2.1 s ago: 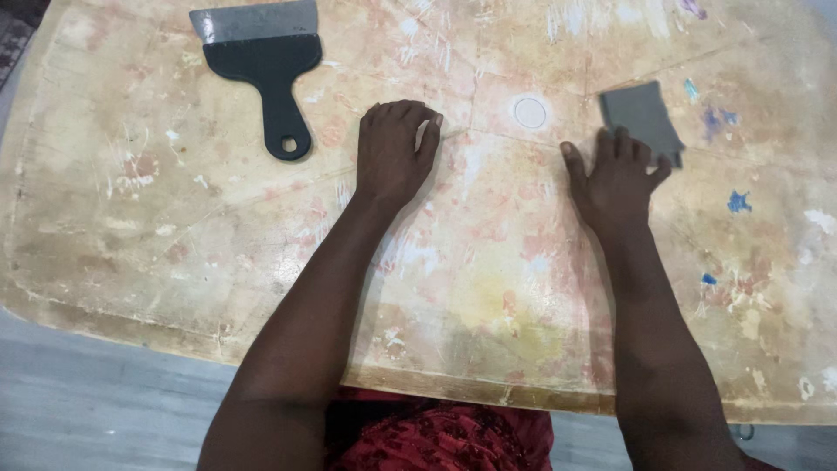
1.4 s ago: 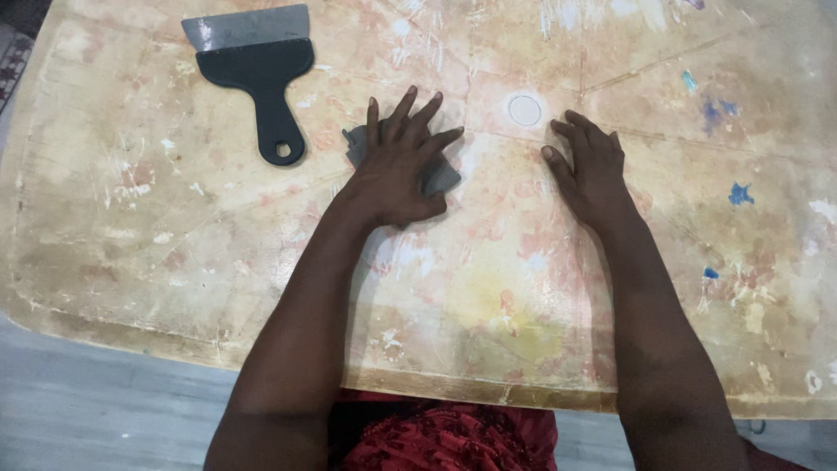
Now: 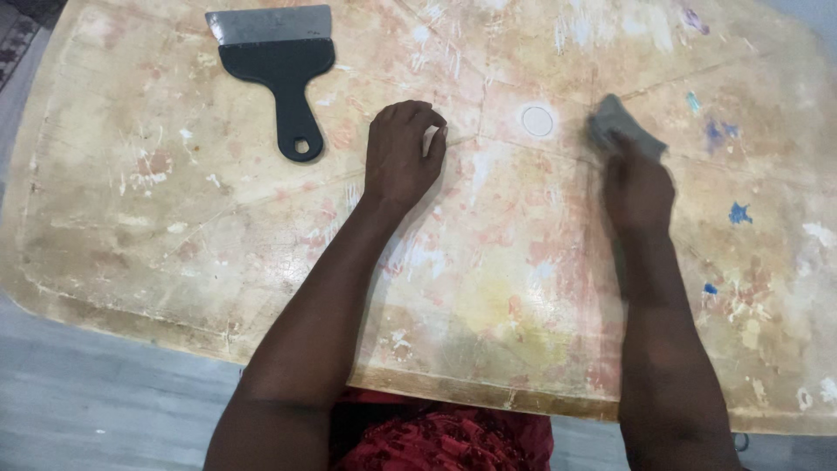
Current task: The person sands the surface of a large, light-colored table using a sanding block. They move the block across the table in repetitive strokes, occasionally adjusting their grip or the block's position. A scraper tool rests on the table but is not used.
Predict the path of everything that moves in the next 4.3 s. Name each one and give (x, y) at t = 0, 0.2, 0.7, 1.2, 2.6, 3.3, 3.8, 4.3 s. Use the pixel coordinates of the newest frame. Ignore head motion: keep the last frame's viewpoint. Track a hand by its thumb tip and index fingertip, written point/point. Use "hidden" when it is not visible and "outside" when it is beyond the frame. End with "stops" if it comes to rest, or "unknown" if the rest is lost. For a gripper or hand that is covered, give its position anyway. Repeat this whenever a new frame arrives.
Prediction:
grey folded sanding sheet: (623, 131) (497, 170) (697, 161) (677, 171) (619, 226) (820, 218) (436, 25) (743, 50)
left hand: (441, 132)/(439, 124) (438, 130)/(434, 123) (451, 146)/(434, 106) (451, 146)/(433, 109) (441, 146)/(425, 110) (442, 141)/(426, 105) (445, 137)/(427, 99) (447, 135)/(431, 98)
right hand: (615, 159)/(619, 130) (505, 215)/(494, 180) (648, 148)/(680, 149) (609, 182)/(655, 165) (559, 256)/(595, 225) (772, 181)/(807, 193) (437, 66)/(432, 35) (705, 54)/(717, 48)

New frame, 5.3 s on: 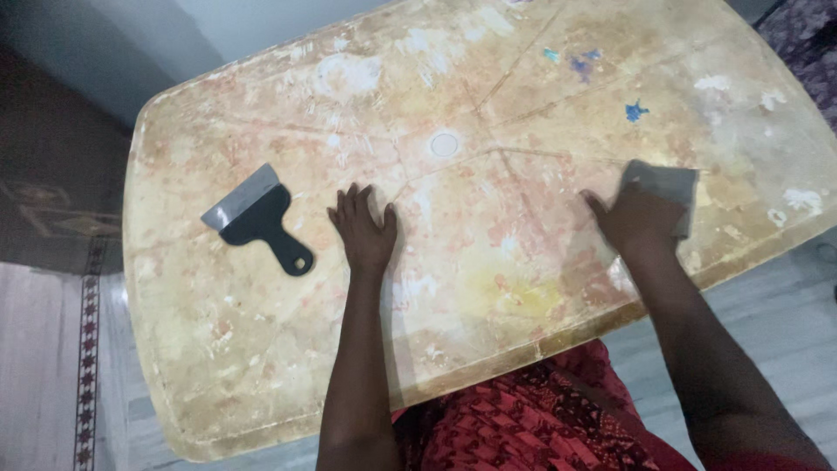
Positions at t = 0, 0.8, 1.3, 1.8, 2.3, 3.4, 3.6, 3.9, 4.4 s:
grey folded sanding sheet: (658, 199) (422, 289) (408, 293) (408, 290) (440, 283) (318, 195) (391, 141) (476, 84) (344, 46)
black-handled metal scraper: (258, 218) (271, 209) (479, 174) (574, 185) (608, 170) (702, 159) stops
left hand: (389, 207)/(367, 187) (311, 242)/(276, 238) (503, 222)/(470, 189) (518, 236)/(508, 206) (473, 321)/(458, 277) (362, 194)/(325, 177) (428, 152)/(402, 129) (497, 107)/(492, 77) (373, 54)/(356, 31)
right hand: (582, 198)/(634, 190) (435, 340)/(414, 312) (429, 339)/(412, 300) (446, 323)/(432, 286) (589, 203)/(583, 172) (484, 158)/(502, 130) (482, 156)/(501, 128) (481, 152)/(502, 123) (488, 135)/(505, 113)

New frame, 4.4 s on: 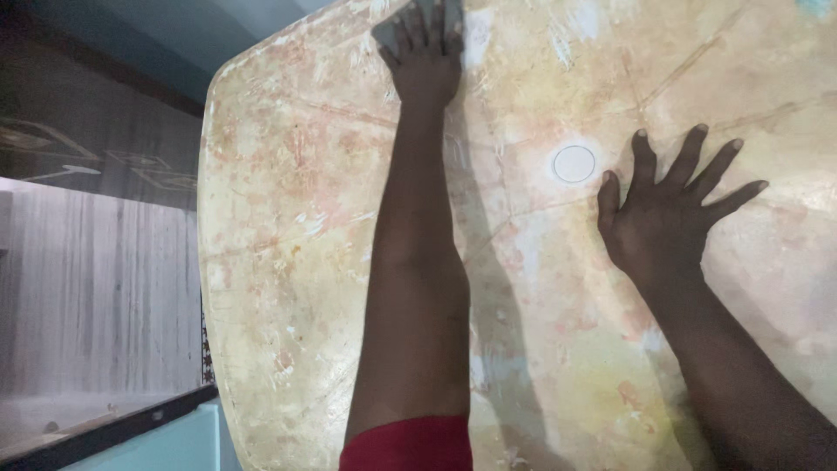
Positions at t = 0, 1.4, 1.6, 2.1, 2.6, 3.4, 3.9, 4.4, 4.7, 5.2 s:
grey folded sanding sheet: (417, 29) (268, 327) (300, 386) (396, 453) (345, 311) (454, 261) (445, 260) (474, 265) (439, 272) (456, 253)
left hand: (455, 36)/(435, 4) (303, 320)/(270, 308) (340, 381)/(303, 363) outside/(404, 431) (412, 305)/(344, 284) (520, 278)/(468, 239) (505, 279)/(474, 251) (439, 254)/(453, 241) (367, 264)/(365, 250) (370, 276)/(369, 262)
right hand: (610, 178)/(646, 138) (637, 175)/(653, 151) (641, 167)/(656, 156) (654, 170)/(668, 155) (665, 201)/(705, 152) (620, 197)/(659, 148) (599, 204)/(627, 154) (517, 270)/(520, 221) (504, 292)/(500, 263) (542, 240)/(541, 229)

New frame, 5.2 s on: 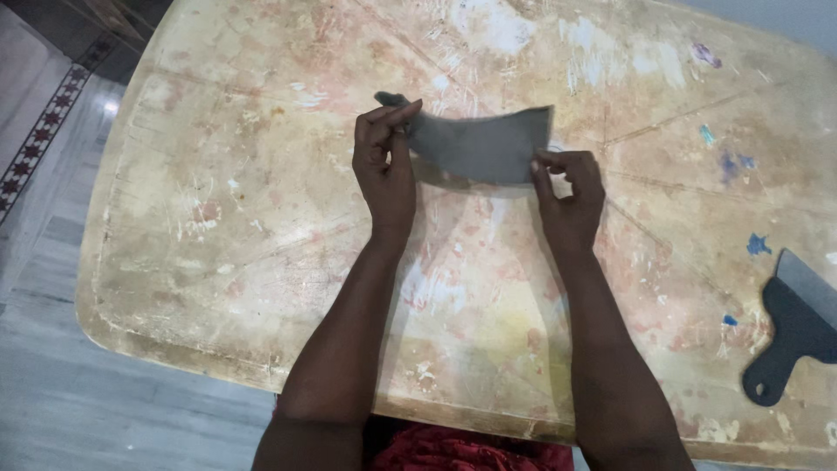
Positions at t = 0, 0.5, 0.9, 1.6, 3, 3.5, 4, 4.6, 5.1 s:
grey folded sanding sheet: (476, 148) (510, 179) (497, 175) (492, 174) (509, 167) (497, 185) (502, 185) (506, 185) (510, 185)
left hand: (401, 132)/(415, 115) (453, 165)/(454, 150) (470, 174)/(456, 135) (433, 156)/(430, 128) (443, 166)/(447, 154) (445, 159)/(439, 143) (460, 178)/(444, 162) (457, 161)/(446, 135) (467, 156)/(461, 134)
right hand: (532, 171)/(537, 161) (576, 182)/(573, 160) (509, 188)/(516, 156) (509, 183)/(529, 144) (497, 196)/(509, 166) (498, 191)/(499, 170) (547, 187)/(575, 181) (562, 181)/(583, 164) (559, 167)/(558, 161)

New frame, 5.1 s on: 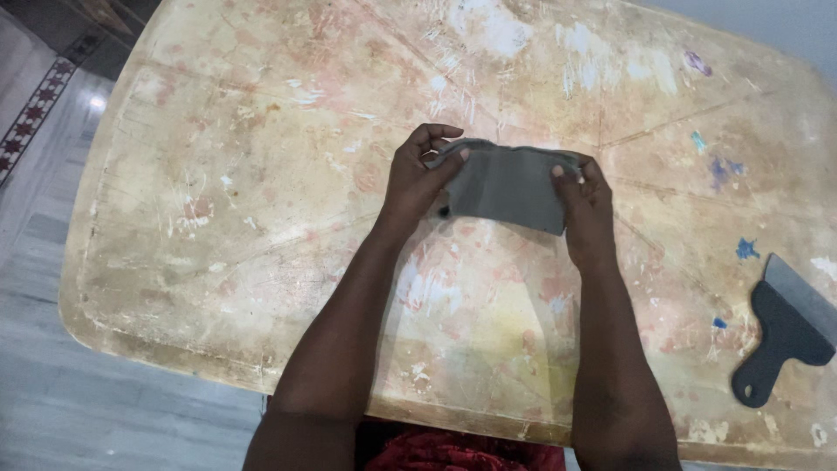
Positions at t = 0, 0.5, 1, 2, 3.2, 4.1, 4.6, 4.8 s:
grey folded sanding sheet: (507, 187) (504, 193) (596, 126) (512, 165) (463, 219) (467, 250) (427, 353) (415, 290)
left hand: (466, 157)/(460, 135) (475, 150)/(495, 143) (442, 130)/(460, 129) (459, 149)/(454, 145) (462, 150)/(460, 146) (509, 258)/(483, 207) (466, 364)/(441, 302) (454, 298)/(431, 241)
right hand: (556, 170)/(555, 164) (557, 166)/(510, 169) (567, 181)/(574, 146) (484, 201)/(505, 164) (501, 189)/(506, 159) (514, 189)/(524, 161) (523, 195)/(533, 170) (523, 193)/(532, 169)

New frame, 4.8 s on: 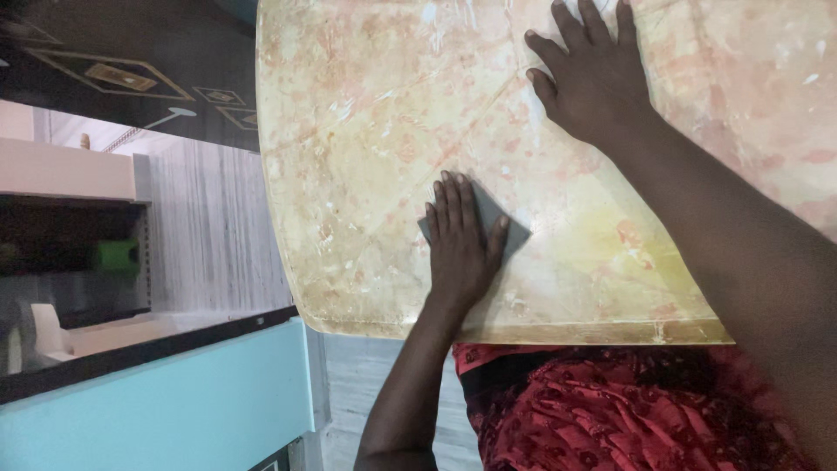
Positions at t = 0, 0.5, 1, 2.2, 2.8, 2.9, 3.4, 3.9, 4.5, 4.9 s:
grey folded sanding sheet: (473, 225) (431, 103) (450, 133) (409, 132) (420, 167) (434, 195) (436, 231) (337, 103) (302, 180) (388, 255)
left hand: (504, 220)/(458, 178) (458, 86)/(414, 57) (479, 120)/(437, 88) (412, 139)/(395, 125) (464, 172)/(418, 137) (482, 202)/(434, 163) (466, 239)/(430, 204) (359, 102)/(329, 88) (321, 179)/(292, 168) (417, 260)/(378, 237)
right hand: (537, 74)/(538, 39) (536, 79)/(539, 43) (538, 73)/(542, 41) (537, 77)/(539, 39) (541, 74)/(544, 43) (542, 74)/(547, 45) (545, 70)/(552, 42) (543, 76)/(546, 46) (552, 75)/(551, 46) (556, 72)/(560, 45)

